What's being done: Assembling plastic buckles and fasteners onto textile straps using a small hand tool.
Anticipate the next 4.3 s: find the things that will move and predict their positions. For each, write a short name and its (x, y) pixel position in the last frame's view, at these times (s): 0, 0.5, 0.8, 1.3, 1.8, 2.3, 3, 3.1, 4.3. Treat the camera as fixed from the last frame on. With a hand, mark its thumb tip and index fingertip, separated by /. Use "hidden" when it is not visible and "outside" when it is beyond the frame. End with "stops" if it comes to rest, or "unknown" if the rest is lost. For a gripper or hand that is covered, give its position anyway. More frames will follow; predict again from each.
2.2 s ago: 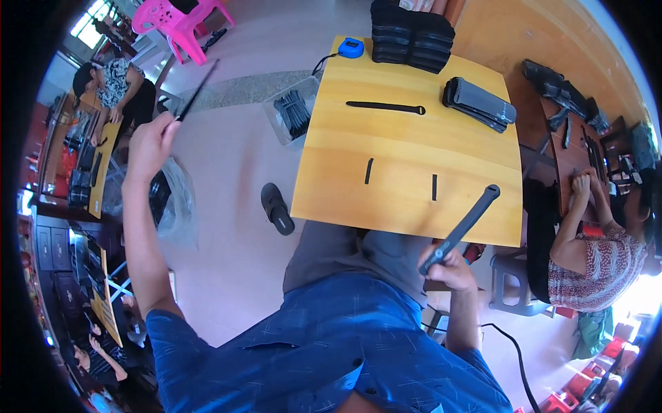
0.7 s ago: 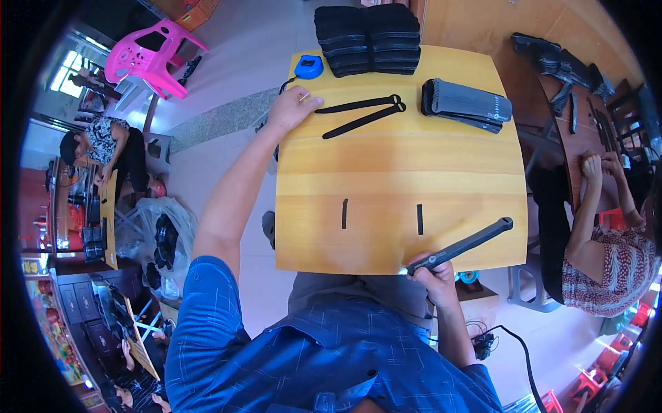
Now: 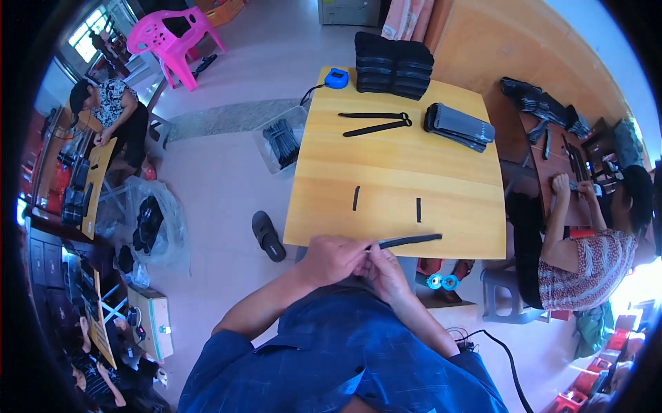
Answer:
bundle of gray straps with white logo: (401, 242) (378, 238) (372, 242) stops
small thin metal pick tool: (326, 154) (327, 204) (328, 238) (342, 242) (347, 241) (348, 242) (349, 242) hidden hidden
left hand: (365, 254)/(371, 241) (340, 240)/(340, 232) (326, 240)/(322, 235) (338, 247)/(336, 245) (342, 245)/(340, 243) (342, 244)/(339, 245) (342, 244)/(340, 230) (344, 244)/(342, 233) (334, 241)/(337, 234)
right hand: (376, 246)/(360, 251) (357, 240)/(359, 231) (356, 241)/(358, 236) stops

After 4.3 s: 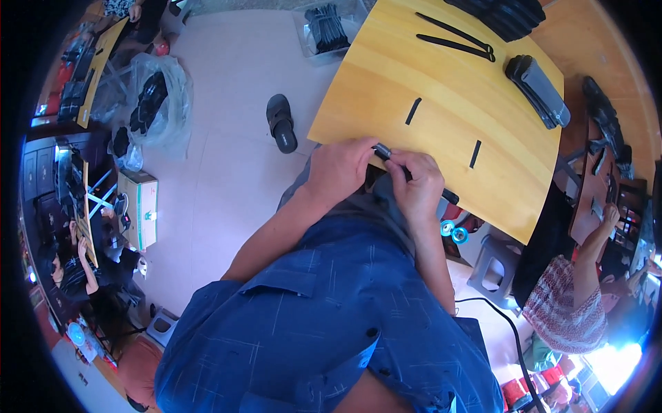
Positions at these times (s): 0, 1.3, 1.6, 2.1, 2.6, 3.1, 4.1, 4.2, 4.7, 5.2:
bundle of gray straps with white logo: (408, 173) (461, 174) (462, 170) (454, 165) (426, 157) (376, 160) (482, 210) (483, 209) (484, 202) (480, 195)
black strap with buckle: hidden hidden hidden hidden hidden hidden (433, 76) (463, 88) (449, 65) (458, 63)
small thin metal pick tool: hidden hidden (398, 178) (400, 184) hidden hidden (394, 57) (426, 63) (403, 42) (415, 38)
left hand: (368, 151)/(373, 144) (389, 166)/(400, 161) (388, 174)/(399, 172) (391, 183)/(396, 177) (390, 244)/(371, 221) (361, 227)/(353, 223) (397, 66)/(388, 64) (433, 73)/(426, 71) (411, 50)/(395, 53) (420, 50)/(412, 41)
right hand: (392, 162)/(395, 158) (404, 167)/(398, 170) (399, 180)/(395, 181) (400, 186)/(394, 182) (387, 220)/(370, 211) (378, 233)/(373, 242) (437, 230)/(425, 215) (438, 228)/(425, 213) (439, 213)/(429, 202) (432, 202)/(433, 185)

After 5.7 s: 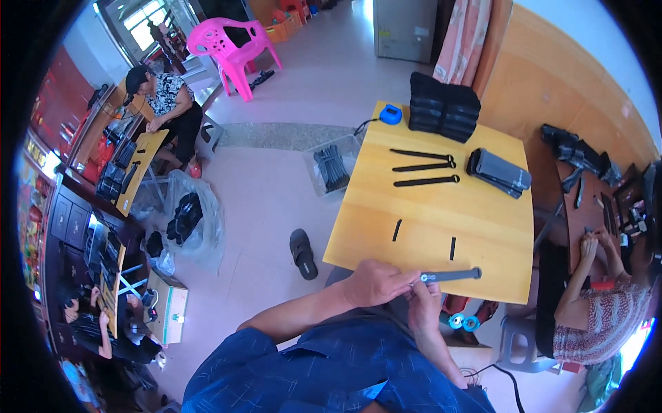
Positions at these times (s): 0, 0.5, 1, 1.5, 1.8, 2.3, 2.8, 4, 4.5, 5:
bundle of gray straps with white logo: (447, 276) (427, 275) (413, 273) (406, 269) (404, 275) (400, 273) (401, 278) stops
small thin metal pick tool: hidden hidden hidden (367, 261) (371, 266) (367, 267) (378, 273) (377, 269) (381, 273) (383, 273)
left hand: (408, 287)/(419, 271) (394, 271)/(396, 263) (383, 263)/(384, 259) (364, 263)/(363, 261) (368, 267)/(366, 266) (364, 268)/(363, 266) (374, 274)/(372, 272) (372, 268)/(374, 259) (374, 273)/(379, 265) (377, 273)/(379, 263)
right hand: (416, 279)/(416, 272) (401, 288)/(398, 290) (396, 269)/(396, 262) (394, 268)/(394, 261) (392, 272)/(392, 266) (391, 271)/(393, 264) (388, 274)/(391, 269) stops

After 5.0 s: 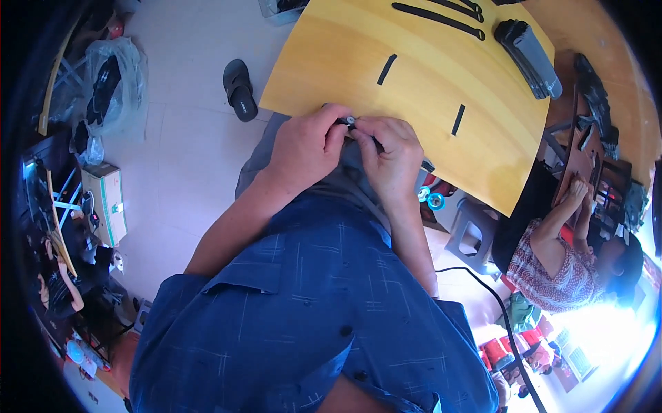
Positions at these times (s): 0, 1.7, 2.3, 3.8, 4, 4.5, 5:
bundle of gray straps with white logo: (379, 145) (373, 139) (437, 132) (422, 141) (423, 135) (384, 95) (360, 104)
left hand: (340, 126)/(345, 112) (323, 108)/(332, 105) (347, 114)/(361, 107) (353, 190)/(339, 168) (350, 197)/(349, 183) (356, 184)/(344, 181) (345, 210)/(326, 202)
right hand: (359, 132)/(361, 126) (356, 129)/(360, 125) (364, 134)/(361, 126) (357, 172)/(347, 160) (355, 180)/(343, 169) (362, 167)/(334, 161) (354, 192)/(334, 190)

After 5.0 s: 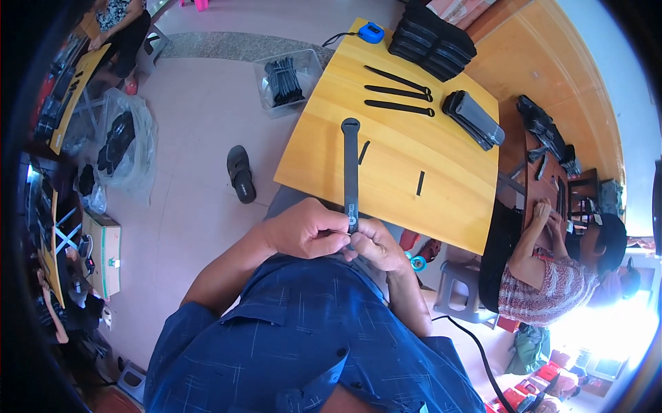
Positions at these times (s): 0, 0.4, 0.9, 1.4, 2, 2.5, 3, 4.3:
bundle of gray straps with white logo: (351, 174) (333, 179) (326, 227) (422, 214) (453, 227) (449, 217) (424, 220) (362, 198)
black strap with buckle: hidden hidden (303, 219) (192, 102) (429, 133) (407, 127) (411, 121) (411, 121)
left hand: (346, 247)/(332, 243) (348, 254)/(336, 247) (272, 200)/(257, 201) (169, 131)/(152, 143) (421, 131)/(402, 129) (377, 120)/(361, 126) (381, 155)/(372, 140) (322, 181)/(323, 170)
right hand: (351, 236)/(335, 240) (351, 233)/(337, 245) (361, 267)/(367, 278) (405, 256)/(392, 256) (416, 245)/(408, 232) (411, 233)/(406, 221) (394, 223)/(399, 213) (352, 194)/(353, 187)

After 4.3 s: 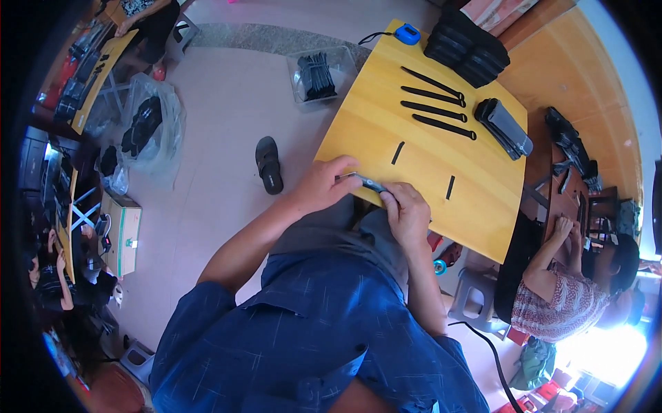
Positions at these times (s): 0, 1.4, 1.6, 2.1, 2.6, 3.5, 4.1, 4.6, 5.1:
bundle of gray straps with white logo: (393, 198) (387, 199) (388, 200) (386, 201) (383, 200) (384, 200) (383, 199) (386, 203) (374, 203)
small thin metal pick tool: (350, 176) hidden hidden hidden hidden hidden hidden hidden (351, 193)
left hand: (356, 178)/(357, 167) (361, 193)/(365, 179) (359, 192)/(365, 175) (359, 192)/(361, 174) (350, 186)/(357, 173) (346, 180)/(347, 166) (345, 184)/(350, 178) (347, 183)/(351, 179) (361, 206)/(343, 203)
right hand: (384, 194)/(385, 186) (378, 194)/(379, 189) (379, 195)/(379, 189) (377, 195)/(377, 190) (376, 196)/(376, 191) (377, 195)/(377, 190) (374, 190)/(373, 186) (360, 183)/(362, 183) (362, 191)/(364, 190)

